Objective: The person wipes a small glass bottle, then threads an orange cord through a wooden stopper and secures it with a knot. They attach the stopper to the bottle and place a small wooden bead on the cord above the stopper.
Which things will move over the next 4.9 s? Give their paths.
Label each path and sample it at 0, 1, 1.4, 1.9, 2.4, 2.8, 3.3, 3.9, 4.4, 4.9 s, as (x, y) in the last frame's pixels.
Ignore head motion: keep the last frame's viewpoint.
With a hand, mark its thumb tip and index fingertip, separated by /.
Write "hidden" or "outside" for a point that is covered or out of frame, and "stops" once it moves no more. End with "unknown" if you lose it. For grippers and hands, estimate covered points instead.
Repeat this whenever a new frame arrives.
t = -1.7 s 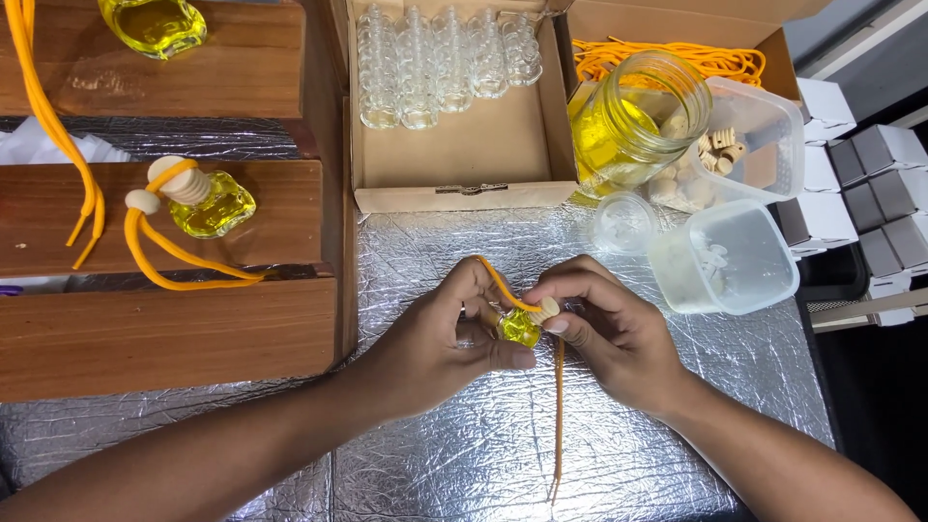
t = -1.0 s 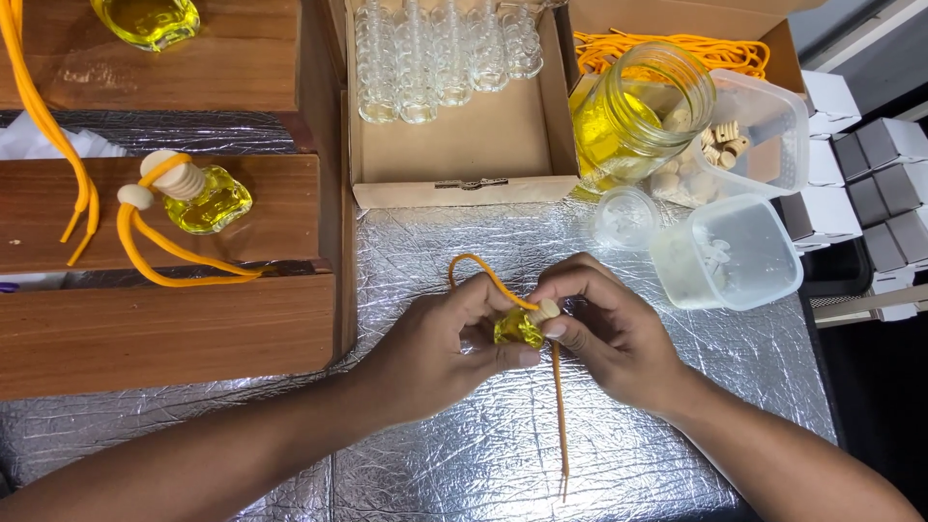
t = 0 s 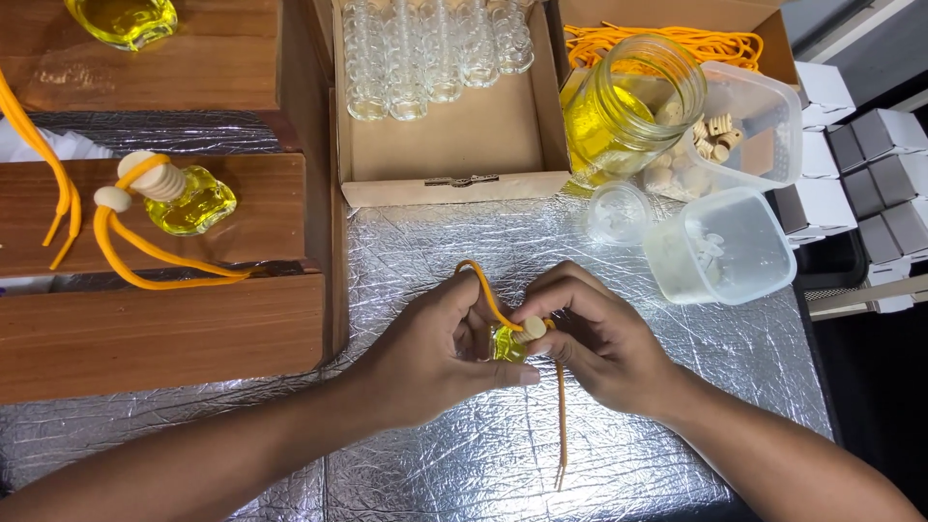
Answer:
small glass bottle of yellow liquid: (509, 342) (510, 345) (509, 344) (507, 343) (518, 310) (526, 284) stops
ribbed wooden stopper: (532, 329) (536, 334) (536, 337) (534, 338) (547, 301) (544, 274) stops
orange cord: (508, 323) (510, 331) (509, 332) (508, 335) (519, 293) (521, 269) (514, 268) (513, 266) (515, 272) (514, 275)
left hand: (534, 379)/(505, 332) (531, 388)/(515, 338) (534, 389)/(520, 339) (535, 388)/(512, 344) (520, 349)/(513, 302) (479, 366)/(526, 345) (479, 337)/(505, 306) (441, 341)/(497, 322) (459, 326)/(486, 308) (483, 305)/(493, 282)
right hand: (532, 343)/(516, 316) (536, 347)/(519, 323) (536, 346)/(521, 326) (536, 351)/(520, 326) (544, 317)/(535, 289) (546, 290)/(536, 259) (561, 298)/(567, 248) (554, 406)/(561, 410) (551, 384)/(543, 374) (542, 328)/(537, 319)

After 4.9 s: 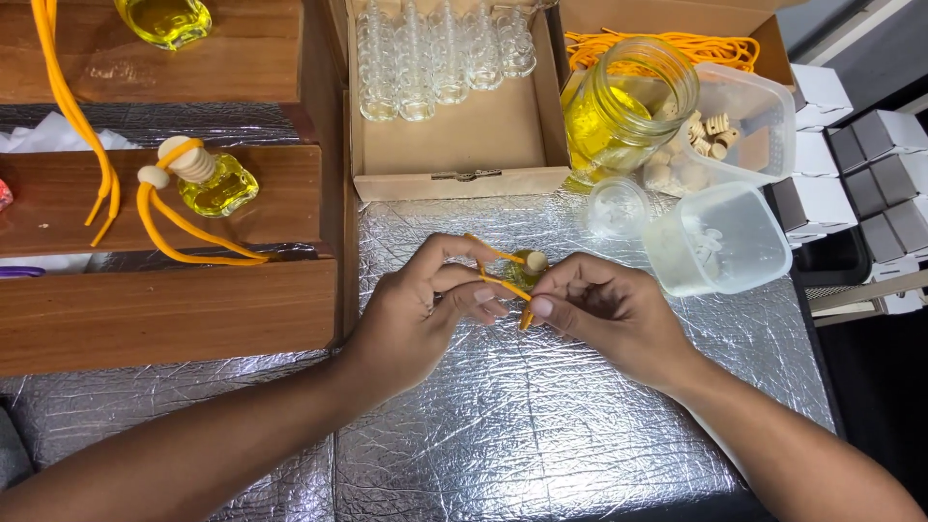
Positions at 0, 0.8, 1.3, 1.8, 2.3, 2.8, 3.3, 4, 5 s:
left hand: (482, 287)/(492, 265) (486, 289)/(504, 289) (501, 317)/(505, 297) (507, 321)/(517, 310) (501, 319)/(511, 324) (504, 320)/(517, 328) (503, 320)/(512, 333) (521, 333)/(527, 317) (512, 327)/(512, 334)
right hand: (540, 312)/(535, 303) (524, 323)/(521, 313) (526, 330)/(516, 315) (525, 332)/(518, 324) (530, 322)/(521, 313) (527, 323)/(517, 314) (523, 326)/(510, 317) (539, 326)/(537, 319) (548, 327)/(542, 313)

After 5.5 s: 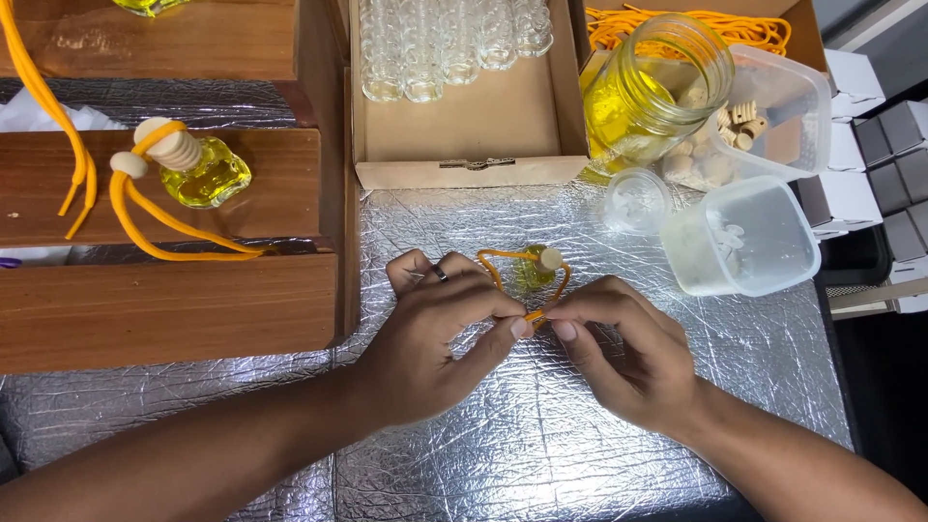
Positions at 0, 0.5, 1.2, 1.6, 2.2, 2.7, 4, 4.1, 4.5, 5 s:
small wooden bead: hidden hidden hidden hidden hidden hidden hidden (792, 85) (600, 293) (564, 307)
left hand: (522, 326)/(519, 342) (526, 328)/(523, 339) (520, 317)/(526, 326) (518, 319)/(525, 329) (519, 319)/(526, 328) (521, 319)/(528, 329) (520, 317)/(530, 326) (523, 318)/(530, 329) (525, 322)/(528, 339) (530, 337)/(519, 352)
right hand: (562, 329)/(555, 309) (576, 324)/(572, 309) (862, 106)/(857, 112) (740, 138)/(712, 163) (715, 139)/(708, 156) (749, 100)/(770, 80) (772, 105)/(769, 105) (780, 115)/(788, 102) (604, 315)/(598, 279) (578, 317)/(548, 302)

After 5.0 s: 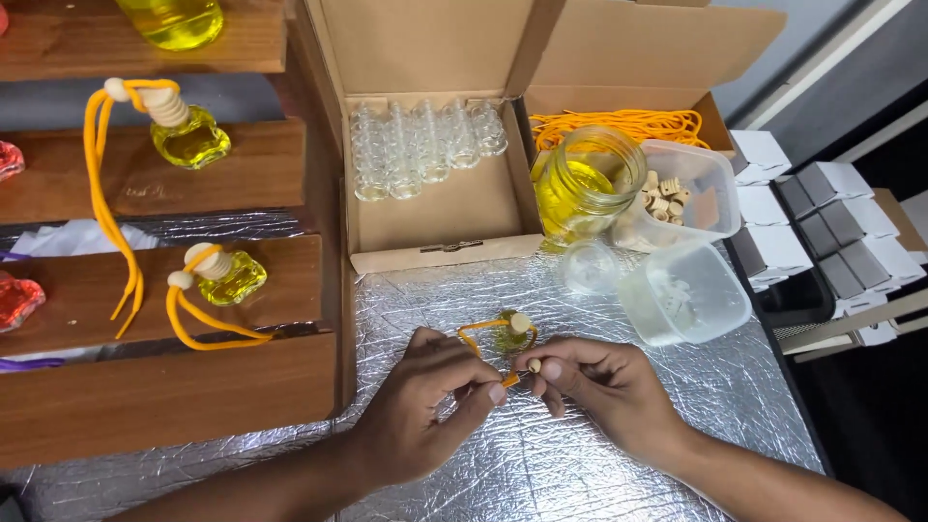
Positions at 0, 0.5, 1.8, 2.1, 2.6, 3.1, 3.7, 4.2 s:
small wooden bead: (534, 365) (524, 380) (523, 382) (519, 387) (518, 390) (525, 384) (522, 391) (511, 384)
right hand: (546, 373)/(520, 362) (537, 391)/(515, 373) (528, 406)/(521, 370) (529, 407)/(517, 371) (535, 395)/(511, 378) (535, 402)/(522, 376) stops

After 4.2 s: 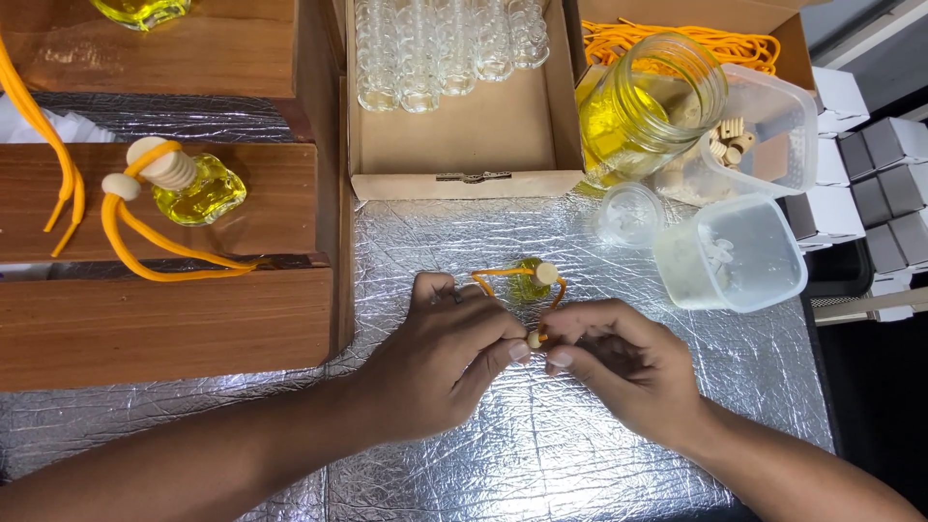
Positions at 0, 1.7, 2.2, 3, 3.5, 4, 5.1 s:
small glass bottle of yellow liquid: (531, 281) (534, 283) (516, 274) (508, 286) (506, 292) (495, 288) (506, 312)
ribbed wooden stopper: (545, 274) (548, 274) (534, 272) (525, 285) (523, 292) (513, 290) (530, 313)
orange cord: (513, 271) (605, 374) (575, 370) (586, 322) (625, 408) (615, 365) (616, 409)
small wooden bead: (534, 341) (547, 318) (548, 314) (551, 309) (558, 321) (562, 316) (548, 321)
left hand: (522, 349)/(511, 363) (548, 329)/(555, 311) (534, 319)/(547, 307) (509, 307)/(536, 280) (508, 309)/(532, 288) (496, 304)/(519, 285) (522, 328)/(531, 309)
right hand: (559, 362)/(552, 324) (681, 462)/(723, 461) outside (560, 331)/(555, 328) (578, 316)/(555, 342) (582, 322)/(567, 333) (561, 331)/(551, 321)

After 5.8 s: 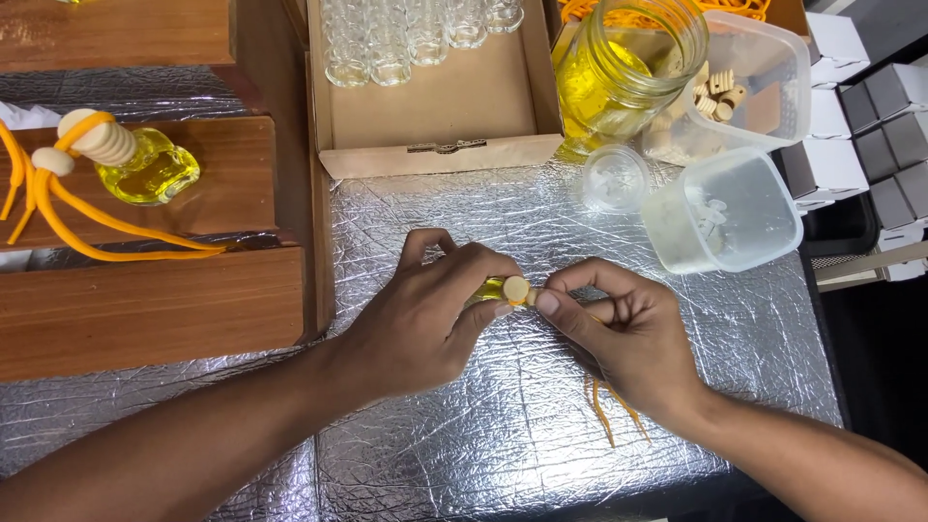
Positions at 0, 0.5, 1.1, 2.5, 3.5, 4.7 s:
small glass bottle of yellow liquid: (493, 290) (491, 302) (524, 289) (521, 294) (521, 271) (522, 238)
ribbed wooden stopper: (515, 290) (512, 313) (529, 264) (523, 271) (536, 261) (530, 218)
orange cord: (602, 391) (565, 371) (459, 361) (384, 399) (480, 257) (426, 205)
small wooden bead: (532, 296) (524, 337) (506, 267) (503, 281) (518, 259) (513, 215)
left hand: (502, 302)/(519, 281) (512, 319)/(534, 302) (495, 275)/(505, 271) (488, 287)/(502, 299) (460, 265)/(487, 237) (494, 312)/(502, 243)
right hand: (546, 303)/(543, 303) (551, 295)/(502, 297) (530, 305)/(534, 283) (530, 306)/(534, 277) (532, 286)/(526, 255) (550, 273)/(541, 227)

